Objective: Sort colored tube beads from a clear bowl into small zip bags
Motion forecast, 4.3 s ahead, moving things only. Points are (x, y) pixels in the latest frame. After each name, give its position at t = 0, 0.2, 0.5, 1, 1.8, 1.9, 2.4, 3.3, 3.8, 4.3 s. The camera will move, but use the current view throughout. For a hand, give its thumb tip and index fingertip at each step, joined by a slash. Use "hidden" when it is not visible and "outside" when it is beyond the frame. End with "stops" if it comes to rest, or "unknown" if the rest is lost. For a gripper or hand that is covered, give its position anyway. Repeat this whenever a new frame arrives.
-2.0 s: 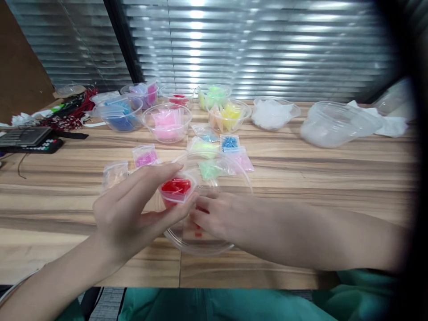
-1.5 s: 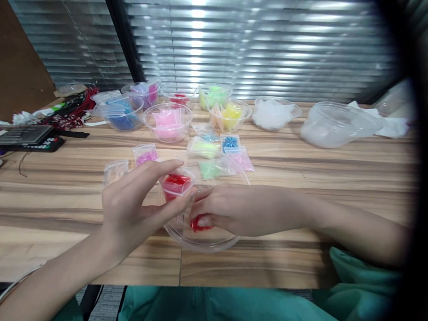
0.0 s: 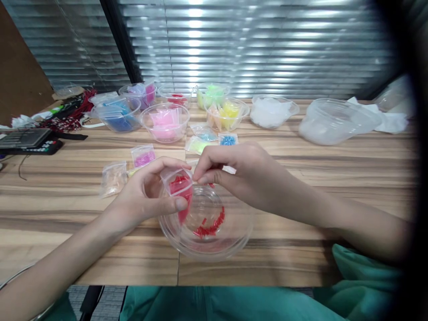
small zip bag of red beads: (181, 194) (186, 194) (189, 204) (189, 205) (190, 213) (189, 216) (188, 215) (189, 218) (190, 217) (190, 205)
large clear plastic bowl: (206, 218) (206, 222) (208, 229) (209, 232) (212, 240) (212, 242) (213, 245) stops
loose red tube beads: (211, 227) (211, 230) (212, 237) (214, 239) (213, 244) (212, 245) (213, 246) stops
left hand: (193, 203)/(191, 171) (196, 216)/(198, 179) (197, 221)/(204, 182) (200, 224)/(205, 182) (196, 228)/(207, 191) (198, 228)/(210, 189) (198, 235)/(207, 191) (197, 234)/(202, 209) (207, 239)/(216, 193) (200, 223)/(210, 190)
right hand: (205, 171)/(201, 184) (198, 169)/(195, 185) (195, 195)/(185, 203) (205, 194)/(191, 205) (198, 206)/(177, 210) (200, 209)/(170, 211) (194, 204)/(175, 211) (201, 207)/(171, 209) (200, 206)/(172, 207) (203, 189)/(187, 203)

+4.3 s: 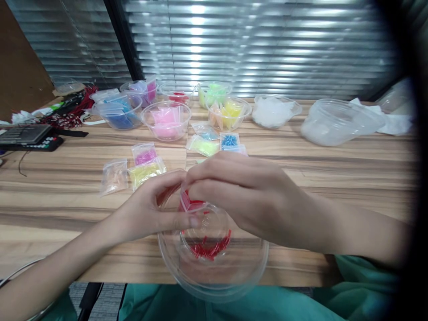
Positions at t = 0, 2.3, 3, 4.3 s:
small zip bag of red beads: (191, 204) (174, 204) (171, 206) (171, 195)
large clear plastic bowl: (213, 247) (204, 224) (207, 214) (206, 180)
loose red tube beads: (213, 249) (208, 232) (198, 224) (205, 187)
left hand: (200, 222)/(211, 189) (180, 200)/(191, 169) (163, 183)/(177, 163) (181, 189)/(182, 162)
right hand: (205, 187)/(188, 201) (204, 217)/(193, 208) (207, 224)/(207, 234) (210, 199)/(201, 195)

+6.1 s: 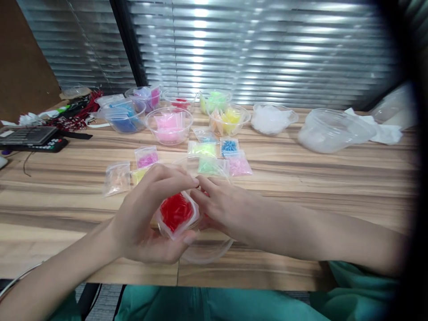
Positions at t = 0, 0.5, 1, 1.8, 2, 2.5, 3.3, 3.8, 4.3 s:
small zip bag of red beads: (177, 213) (176, 216) (175, 216) (180, 202) (186, 203) (189, 208) (194, 209) stops
large clear plastic bowl: (200, 212) (200, 213) (200, 214) (217, 223) (221, 227) (223, 233) stops
loose red tube beads: hidden hidden hidden (223, 230) (228, 233) (233, 238) stops
left hand: (195, 225)/(208, 183) (195, 231)/(211, 191) (190, 227)/(214, 184) (193, 215)/(199, 172) (199, 222)/(196, 166) (200, 225)/(198, 166) (203, 231)/(204, 167) stops
right hand: (206, 213)/(199, 210) (209, 222)/(201, 222) unknown

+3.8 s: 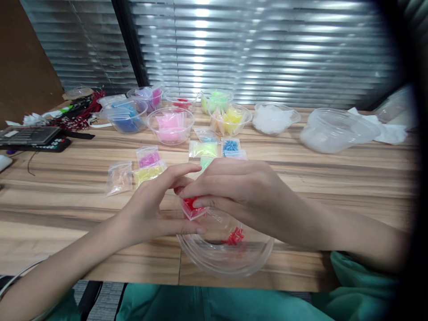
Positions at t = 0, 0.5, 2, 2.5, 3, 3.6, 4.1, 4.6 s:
small zip bag of red beads: (194, 207) (194, 207) (193, 200) (193, 202) (190, 204) (190, 213) (184, 208) (178, 210)
large clear plastic bowl: (225, 233) (225, 233) (223, 211) (222, 220) (218, 220) (218, 233) (215, 228) (212, 220)
loose red tube beads: (235, 237) (235, 237) (235, 237) (235, 237) (235, 237) (228, 241) (219, 233) (217, 222)
left hand: (201, 230)/(203, 167) (202, 229)/(204, 168) (200, 212)/(201, 165) (199, 221)/(202, 167) (198, 225)/(197, 170) (202, 234)/(203, 180) (195, 224)/(194, 179) (195, 227)/(189, 179)

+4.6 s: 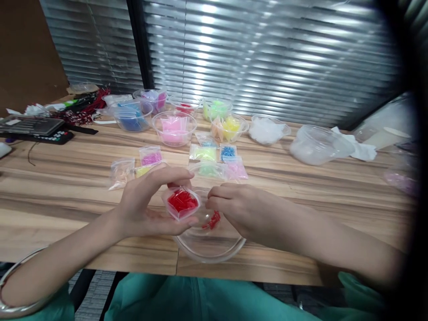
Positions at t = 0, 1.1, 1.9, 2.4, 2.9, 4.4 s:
small zip bag of red beads: (183, 203) (180, 209) (184, 213) (188, 210) (190, 207) (176, 199)
large clear plastic bowl: (209, 216) (207, 214) (213, 221) (218, 226) (216, 224) (202, 211)
loose red tube beads: (213, 220) (196, 235) (201, 239) (214, 233) (214, 233) hidden
left hand: (196, 221)/(195, 176) (194, 219)/(194, 182) (201, 231)/(201, 191) (197, 229)/(192, 191) (205, 225)/(194, 187) (187, 211)/(184, 173)
right hand: (220, 213)/(217, 220) (205, 225)/(203, 236) (208, 234)/(202, 250) (223, 190)/(213, 204) (204, 197)/(192, 212) (206, 221)/(200, 230)

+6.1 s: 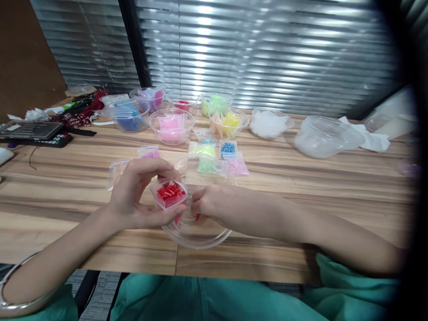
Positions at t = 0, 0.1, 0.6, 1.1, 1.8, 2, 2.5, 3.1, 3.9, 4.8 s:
small zip bag of red beads: (171, 195) (171, 195) (173, 197) (172, 198) (180, 201) (179, 202) (180, 201) (180, 201) (178, 198) (182, 198)
large clear plastic bowl: (200, 202) (200, 201) (202, 203) (202, 206) (208, 214) (210, 215) (209, 207) (210, 210) (204, 205) (208, 201)
loose red tube beads: (198, 217) (198, 217) (201, 216) (204, 215) (204, 215) (204, 215) (215, 218) (199, 186) hidden hidden
left hand: (183, 207)/(177, 168) (183, 207)/(177, 168) (188, 212)/(182, 172) (184, 216)/(177, 169) (189, 217)/(187, 167) (190, 218)/(189, 170) (188, 221)/(189, 172) (189, 219)/(190, 171) (194, 216)/(193, 168) (197, 214)/(197, 170)
right hand: (204, 214)/(198, 232) (204, 219)/(199, 237) (195, 224)/(201, 235) (200, 185)/(195, 193) (192, 192)/(183, 204) (190, 192)/(184, 202) (216, 205)/(223, 221) (201, 188)/(208, 198) (193, 218)/(173, 216) unknown

